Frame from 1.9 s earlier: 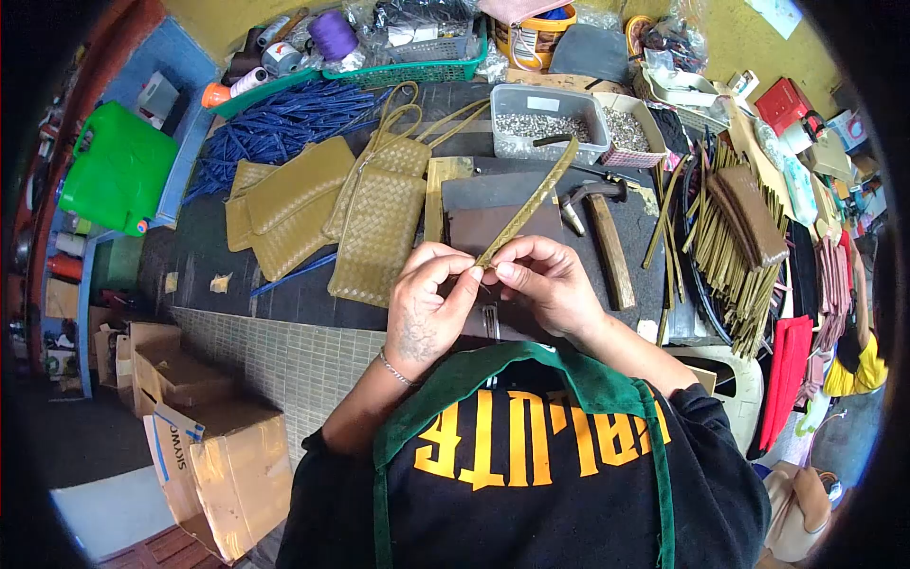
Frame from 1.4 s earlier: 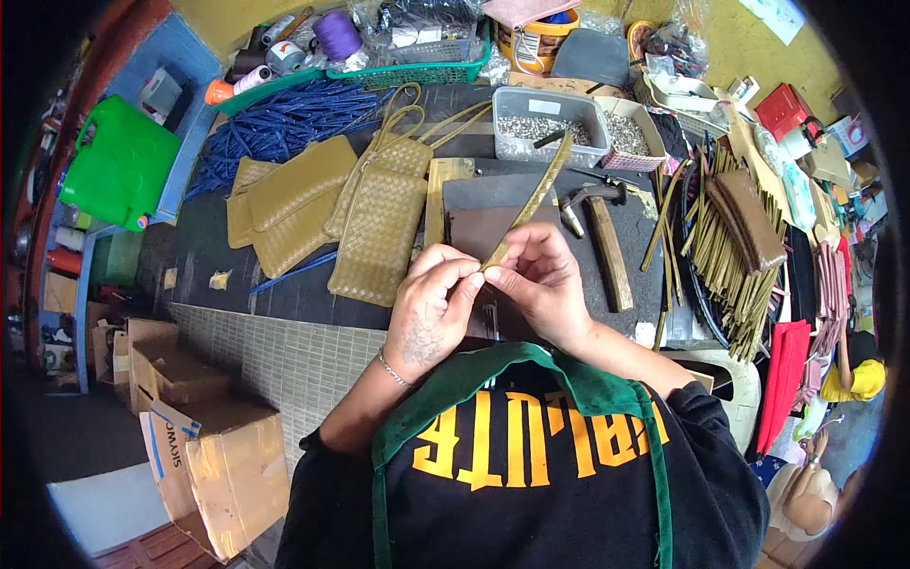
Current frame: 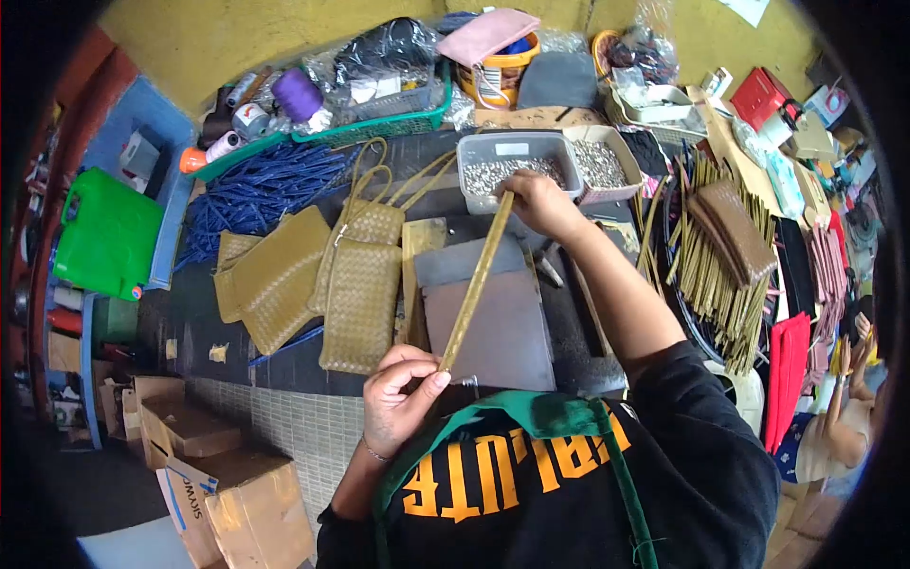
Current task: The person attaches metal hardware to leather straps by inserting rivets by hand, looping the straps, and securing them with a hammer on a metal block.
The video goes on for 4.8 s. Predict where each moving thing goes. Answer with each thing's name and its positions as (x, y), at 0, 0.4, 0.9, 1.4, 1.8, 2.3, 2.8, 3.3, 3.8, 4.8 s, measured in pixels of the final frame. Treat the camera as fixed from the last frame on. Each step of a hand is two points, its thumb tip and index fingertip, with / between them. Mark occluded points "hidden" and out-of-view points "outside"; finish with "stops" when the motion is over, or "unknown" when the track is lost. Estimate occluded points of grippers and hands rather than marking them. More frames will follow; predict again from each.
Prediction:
olive leather strap: (476, 284) (483, 296) (486, 304) (568, 361) (567, 373) (568, 388) (499, 319) (305, 315) (601, 383) (585, 458)
olive woven pouch: hidden hidden (428, 423) hidden hidden hidden hidden (393, 451) (407, 437) (439, 403)
short olive leather strip: hidden (445, 319) (442, 359) hidden hidden hidden hidden hidden hidden hidden
left hand: (444, 373)/(440, 371) (440, 372)/(434, 370) (435, 381)/(433, 376) (446, 409)/(443, 403) (444, 413)/(441, 407) (441, 405)/(439, 401) (454, 416)/(441, 406) (374, 424)/(373, 419) (464, 430)/(467, 419) (456, 440)/(460, 435)
right hand: (503, 202)/(501, 189) (468, 284)/(457, 283) (456, 336)/(455, 313) (467, 397)/(467, 383) (467, 400)/(465, 391) (463, 416)/(458, 382) (466, 412)/(444, 383) (506, 189)/(510, 184) (466, 312)/(462, 305) (487, 426)/(476, 422)

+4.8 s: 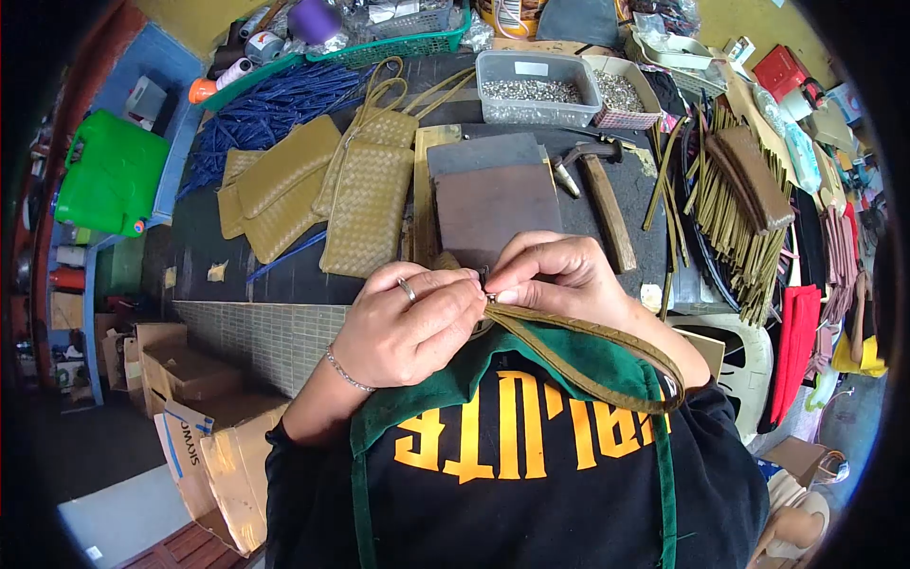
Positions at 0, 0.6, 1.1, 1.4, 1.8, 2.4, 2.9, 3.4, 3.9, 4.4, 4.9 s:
olive leather strap: (619, 341) (615, 254) (536, 161) (541, 208) (503, 168) (428, 236) (394, 261) (407, 254) (523, 155) stops
olive woven pouch: (449, 265) hidden hidden hidden hidden hidden hidden hidden hidden (417, 332) (399, 327)
left hand: (467, 314)/(472, 304) (467, 304)/(467, 289) (446, 291)/(437, 268) (454, 299)/(444, 283) (446, 303)/(440, 283) (433, 292)/(432, 288) (442, 307)/(445, 307) (452, 298)/(447, 281) (453, 280)/(460, 286) (440, 257)/(462, 268) (445, 264)/(457, 271)
right hand: (504, 295)/(491, 290) (479, 308)/(471, 280) (453, 285)/(450, 273) (454, 294)/(447, 275) (444, 301)/(434, 282) (443, 313)/(443, 281) (456, 307)/(449, 284) (460, 317)/(461, 297) (476, 256)/(464, 268) (483, 230)/(468, 232) (466, 262)/(459, 219)

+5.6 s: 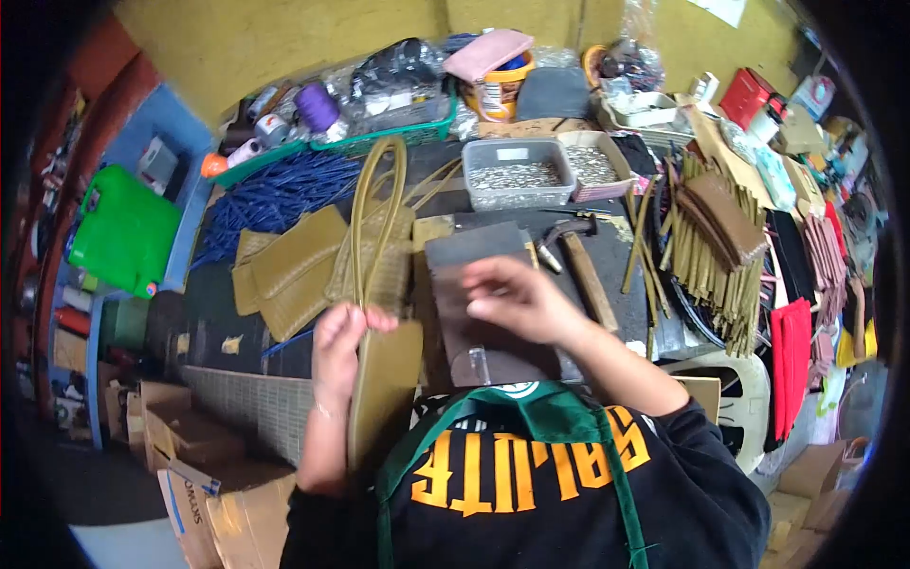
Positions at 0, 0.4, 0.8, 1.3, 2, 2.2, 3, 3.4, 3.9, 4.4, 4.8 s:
olive woven pouch: (384, 391) (393, 293) stops
olive woven pouch: (299, 253) (306, 243) (300, 250) (449, 234) (476, 291) (470, 352) (452, 360) (455, 366) (460, 366) (423, 395) (404, 402)
left hand: (359, 312)/(375, 325) (301, 222)/(293, 214) (284, 255)/(271, 248) (382, 283)/(378, 264) (416, 336)/(412, 328) (407, 421)/(397, 415) (479, 300)/(486, 310) (482, 306)/(493, 308) (486, 308)/(492, 314) (442, 332)/(455, 345) (425, 340)/(428, 355)
right hand: (475, 310)/(467, 278) (568, 277)/(564, 260) (577, 289)/(578, 273) (517, 228)/(523, 189) (554, 250)/(558, 221) (527, 280)/(532, 248) (515, 272)/(505, 249) (512, 286)/(504, 263) (514, 290)/(504, 270) (546, 261)/(556, 238) (581, 283)/(593, 260)

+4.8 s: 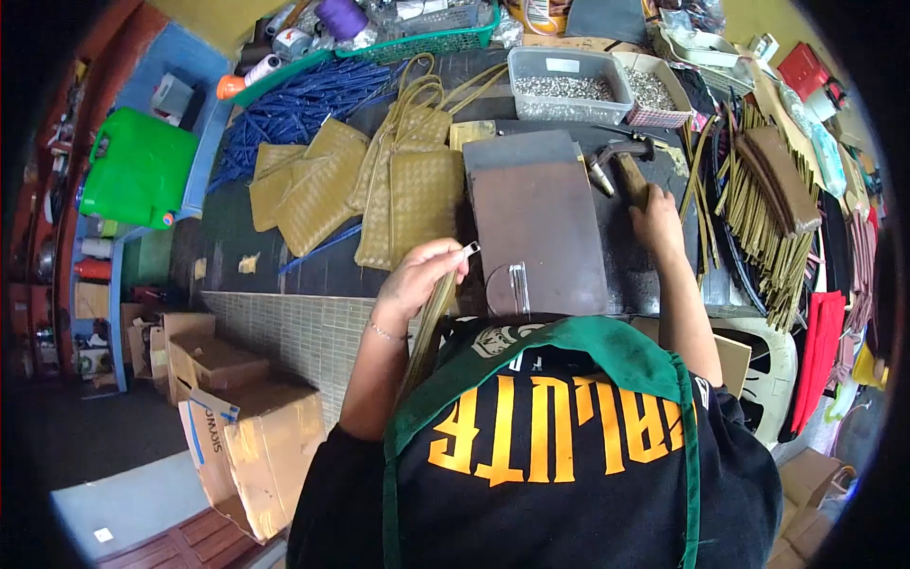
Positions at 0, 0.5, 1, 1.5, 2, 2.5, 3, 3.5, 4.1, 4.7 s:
olive woven pouch: (429, 324) (435, 309) (434, 310) (434, 307) (439, 312) (443, 311) (446, 317) (448, 316) (450, 317) (436, 322)
wooden-handled claw hammer: (634, 185) (636, 217) (557, 225) (558, 225) (666, 220) (576, 230) (564, 233) (557, 240) (558, 239) (664, 210)
left hand: (459, 253)/(461, 271) (479, 240)/(476, 259) (478, 244)/(476, 258) (480, 239)/(477, 257) (478, 248)/(474, 268) (478, 248)/(478, 267) (476, 248)/(477, 271) (477, 249)/(476, 272) (478, 249)/(477, 271) (467, 256)/(472, 275)
right hand: (633, 211)/(648, 189) (639, 252)/(639, 211) (576, 259)/(571, 208) (576, 260)/(574, 212) (663, 236)/(665, 213) (589, 266)/(580, 240) (580, 250)/(563, 251) (577, 264)/(560, 256) (577, 265)/(560, 249) (662, 240)/(673, 201)

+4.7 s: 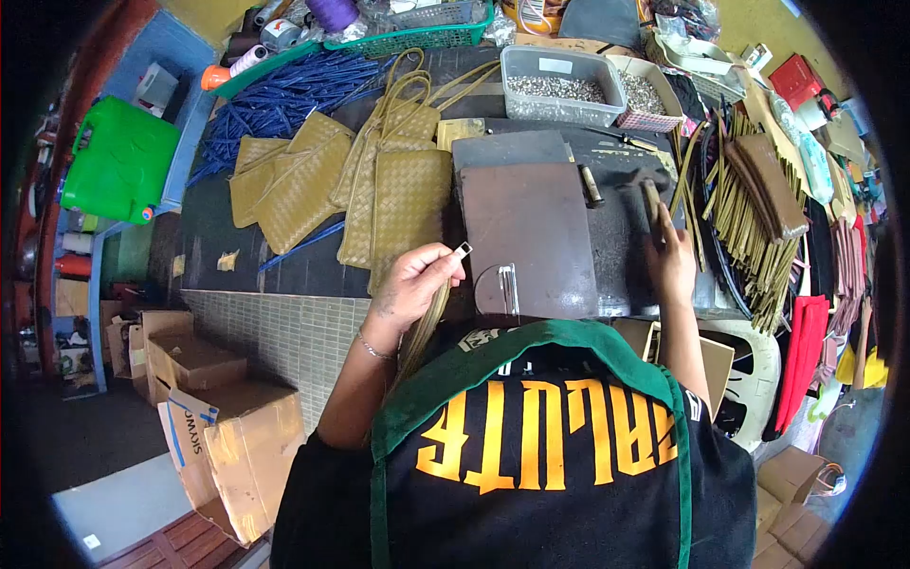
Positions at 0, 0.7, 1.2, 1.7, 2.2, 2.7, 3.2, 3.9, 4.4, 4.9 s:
olive woven pouch: (424, 324) (435, 338) (449, 329) hidden hidden hidden hidden (448, 334) (450, 323) (459, 316)
olive leather strap: (684, 171) (684, 171) (684, 171) (684, 171) (704, 158) (603, 110) (644, 171) (570, 141) (563, 148) (559, 158)
left hand: (456, 257)/(460, 277) (461, 269)/(477, 294) (475, 276)/(482, 292) (443, 260)/(455, 278) (455, 263)/(465, 253) (524, 283)/(528, 284) (518, 314)/(510, 311) (463, 242)/(464, 237) (458, 242)/(458, 236) (451, 244)/(450, 233)
right hand: (650, 243)/(663, 205) (486, 266)/(481, 275) (513, 212)/(507, 217) (677, 98)/(683, 99) (697, 142)/(698, 151) (607, 92)/(614, 96) (708, 54)/(681, 48) (692, 48)/(664, 34) (680, 62)/(655, 51) (661, 83)/(644, 77)

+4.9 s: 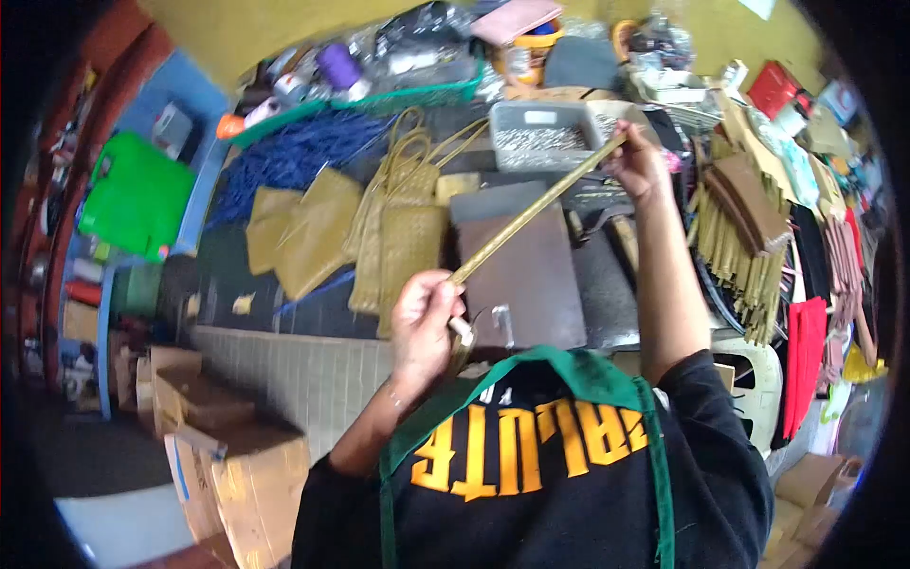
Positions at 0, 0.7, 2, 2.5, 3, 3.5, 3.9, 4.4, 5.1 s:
olive woven pouch: (458, 349) (452, 349) hidden hidden (437, 353) (417, 377) (433, 359) (434, 356) (443, 358)
olive leather strap: (537, 208) (559, 192) (596, 244) (634, 222) (532, 186) (512, 226) (482, 205) (470, 227) (479, 223)
left hand: (448, 287)/(448, 278) (425, 284)/(427, 279) (477, 363)/(487, 364) (506, 359)/(516, 332) (428, 287)/(419, 265) (428, 315)/(428, 318) (453, 296)/(458, 297) (451, 294)/(457, 295) (460, 303)/(461, 298)
right hand: (633, 124)/(616, 120) (664, 123)/(641, 113) (652, 150)/(652, 138) (677, 124)/(687, 124) (602, 216)/(601, 220) (536, 273)/(532, 273) (470, 256)/(472, 250) (459, 272)/(455, 262) (462, 290)/(464, 285)

